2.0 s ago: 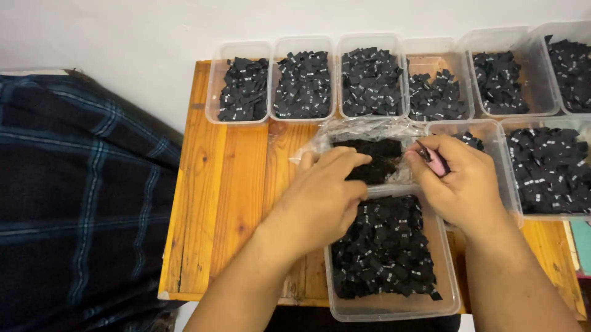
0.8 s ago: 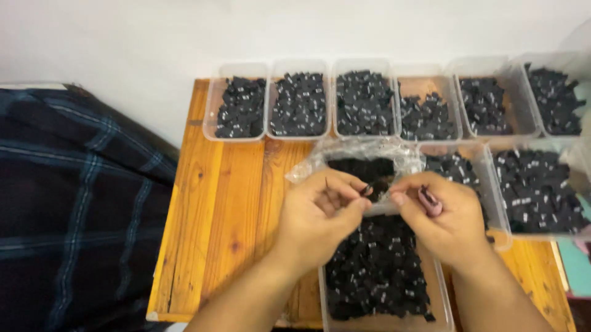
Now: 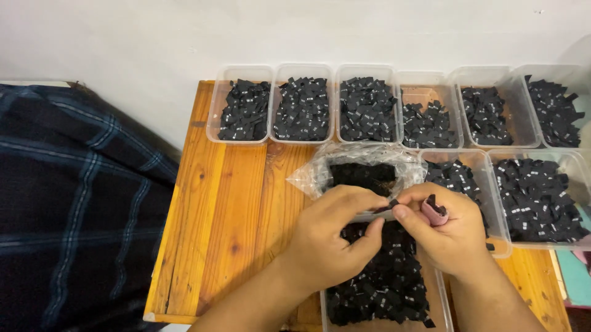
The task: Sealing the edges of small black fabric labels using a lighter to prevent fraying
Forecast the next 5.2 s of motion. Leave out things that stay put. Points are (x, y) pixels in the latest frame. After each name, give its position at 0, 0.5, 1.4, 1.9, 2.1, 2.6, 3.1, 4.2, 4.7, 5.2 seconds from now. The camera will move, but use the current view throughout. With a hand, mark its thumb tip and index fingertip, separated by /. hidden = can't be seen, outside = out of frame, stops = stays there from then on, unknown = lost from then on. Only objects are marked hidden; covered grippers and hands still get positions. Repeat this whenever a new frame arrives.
pink thread snips: (434, 211) (427, 214) (426, 212) (430, 212) (425, 216) (430, 212) (417, 210) (397, 210) stops
small black fabric label: (392, 204) (377, 203) (375, 197) (382, 203) (385, 205) (383, 203) stops
left hand: (379, 215)/(385, 203) (374, 209)/(384, 191) (367, 198)/(369, 181) (373, 204)/(372, 199) (381, 210)/(387, 200) (377, 209)/(378, 204) (371, 203)/(377, 194) stops
right hand: (398, 207)/(399, 209) (391, 213)/(390, 210) (390, 213)/(390, 203) (394, 210)/(393, 205) (389, 212)/(391, 210) (392, 207)/(390, 203) (421, 205)/(388, 199) (391, 213)/(381, 209) stops

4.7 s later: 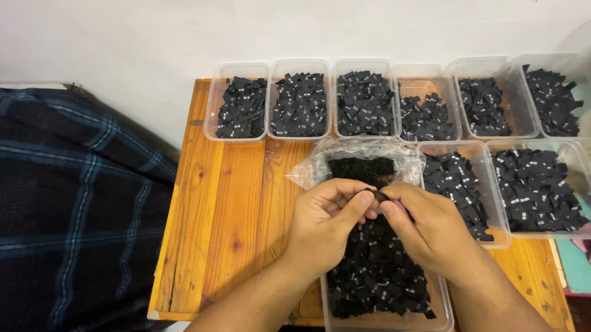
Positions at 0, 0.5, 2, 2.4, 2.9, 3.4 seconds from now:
pink thread snips: (394, 203) (395, 203) (423, 203) (412, 211) (417, 209) (421, 207)
left hand: (369, 196)/(374, 191) (369, 195)/(374, 191) (373, 203)/(375, 194) (373, 204)/(376, 188) (370, 203)/(367, 179) (375, 206)/(372, 186)
right hand: (386, 205)/(378, 203) (390, 203)/(380, 205) (397, 197)/(388, 186) (381, 210)/(383, 205) (386, 207)/(384, 198) (391, 204)/(391, 203)

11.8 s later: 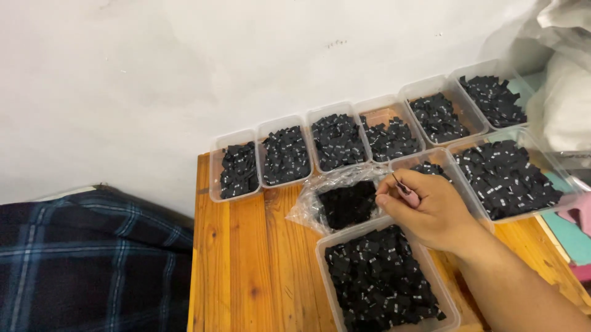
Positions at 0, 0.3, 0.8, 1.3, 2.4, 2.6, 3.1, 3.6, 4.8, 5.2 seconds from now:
pink thread snips: (407, 194) (401, 187) (413, 192) (395, 211) (422, 187) (418, 191) (419, 180) (418, 184) (419, 185) (411, 190)
small black fabric label: hidden hidden (376, 190) (370, 200) (382, 202) (376, 200) hidden hidden hidden hidden
left hand: (67, 319)/(55, 306) (316, 217)/(311, 190) (374, 194)/(374, 187) (367, 203)/(366, 201) (362, 193)/(364, 184) (369, 203)/(368, 190) (266, 160)/(261, 146) (259, 160)/(257, 149) (345, 240)/(345, 242) (330, 247)/(339, 251)
right hand: (382, 201)/(382, 197) (374, 191)/(373, 194) (385, 193)/(383, 194) (392, 213)/(380, 215) (395, 194)/(397, 201) (390, 195)/(393, 203) (405, 183)/(387, 173) (399, 188)/(386, 177) (390, 184)/(387, 176) (386, 194)/(378, 187)

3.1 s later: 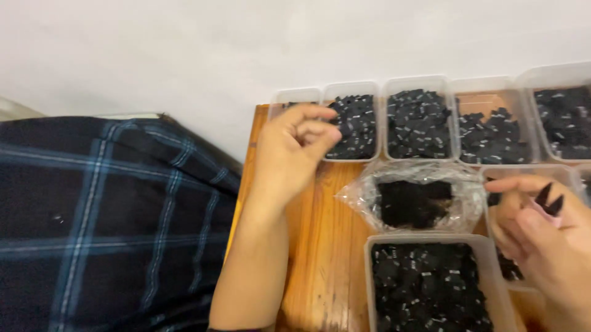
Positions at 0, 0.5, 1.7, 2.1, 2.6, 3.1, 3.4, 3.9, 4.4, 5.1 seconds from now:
pink thread snips: (545, 210) (537, 213) (541, 216) (524, 219) (490, 240) (495, 234) (491, 233) (491, 246) (490, 246) (455, 241)
small black fabric label: hidden hidden hidden hidden hidden (426, 272) (430, 264) (433, 237) (434, 242) (413, 224)
left hand: (339, 134)/(337, 116) (326, 129)/(326, 115) (405, 245)/(402, 245) (388, 251)/(396, 257) (419, 280)/(409, 282) (423, 283)/(435, 273) (429, 267)/(431, 260) (426, 241)/(429, 242) (433, 251)/(435, 237) (413, 231)/(413, 222)
right hand: (523, 210)/(492, 186) (505, 210)/(487, 190) (494, 203)/(493, 191) (483, 213)/(475, 201) (451, 248)/(439, 227) (451, 243)/(445, 225) (452, 241)/(442, 223) (447, 243)/(444, 234) (445, 245)/(446, 243) (452, 251)/(431, 226)

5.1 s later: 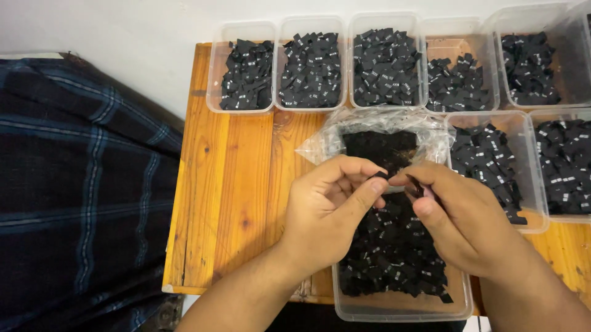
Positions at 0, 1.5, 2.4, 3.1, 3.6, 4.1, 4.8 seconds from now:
pink thread snips: (422, 192) (415, 198) (410, 195) stops
small black fabric label: (381, 176) (394, 190) stops
left hand: (382, 183)/(381, 174) (389, 192)/(391, 187) (389, 192)/(391, 192) (388, 192)/(392, 190) (389, 193)/(393, 191) stops
right hand: (420, 202)/(398, 178) (407, 204)/(401, 195) (406, 201)/(399, 195) (409, 204)/(402, 195) (407, 203)/(400, 195) (409, 202)/(399, 200) (407, 207)/(398, 195)

